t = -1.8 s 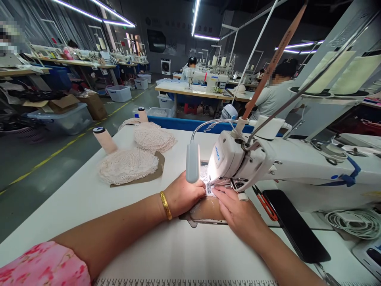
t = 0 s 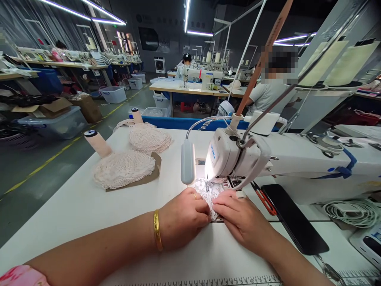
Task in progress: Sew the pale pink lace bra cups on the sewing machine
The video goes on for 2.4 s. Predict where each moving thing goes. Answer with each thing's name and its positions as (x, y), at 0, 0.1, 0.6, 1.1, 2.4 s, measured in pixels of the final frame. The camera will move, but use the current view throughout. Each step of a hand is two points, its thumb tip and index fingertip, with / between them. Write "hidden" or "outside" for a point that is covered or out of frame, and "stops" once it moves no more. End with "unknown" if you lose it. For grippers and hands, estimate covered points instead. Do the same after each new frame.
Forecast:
pale pink lace bra cup: (210, 198) (210, 196) (210, 189) (206, 181) (192, 228)
left hand: (205, 218)/(208, 225) (206, 220)/(207, 227) (203, 205)/(205, 211) (202, 193)/(205, 195) (196, 195)/(199, 201)
right hand: (226, 211)/(212, 211) (224, 215)/(211, 217) (226, 207)/(210, 204) (225, 201)/(211, 188) (210, 216)/(210, 206)

